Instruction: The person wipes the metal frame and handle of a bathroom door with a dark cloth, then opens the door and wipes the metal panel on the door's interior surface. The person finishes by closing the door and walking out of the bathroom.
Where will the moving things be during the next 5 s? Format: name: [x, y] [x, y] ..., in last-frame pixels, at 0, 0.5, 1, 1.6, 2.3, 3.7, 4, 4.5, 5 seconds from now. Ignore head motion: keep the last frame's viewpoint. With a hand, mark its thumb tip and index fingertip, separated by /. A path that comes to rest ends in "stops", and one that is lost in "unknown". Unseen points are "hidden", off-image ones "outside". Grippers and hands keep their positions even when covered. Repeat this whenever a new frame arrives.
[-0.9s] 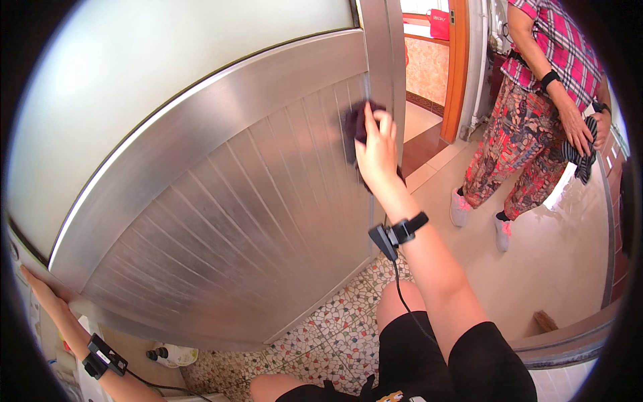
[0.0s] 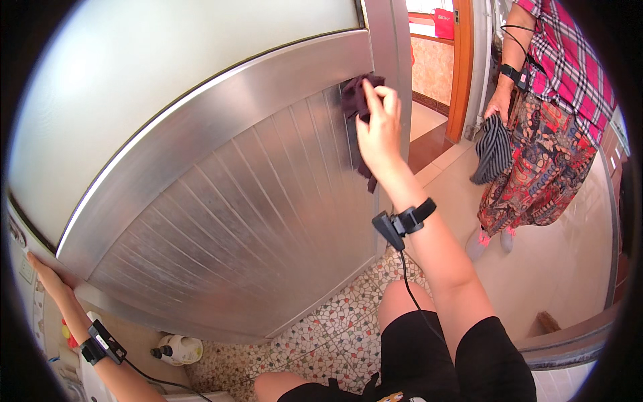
dark purple cloth: [360, 103] [365, 133] [418, 190] [479, 61] [466, 43] [402, 38] [393, 29] [380, 27] [350, 28]
right hand: [358, 119]/[363, 80] [372, 153]/[369, 116] [430, 172]/[416, 168] [489, 53]/[471, 54] [473, 35]/[469, 41] [394, 28]/[393, 34] [390, 25]/[390, 28] [383, 26]/[381, 26] [353, 27]/[350, 26]

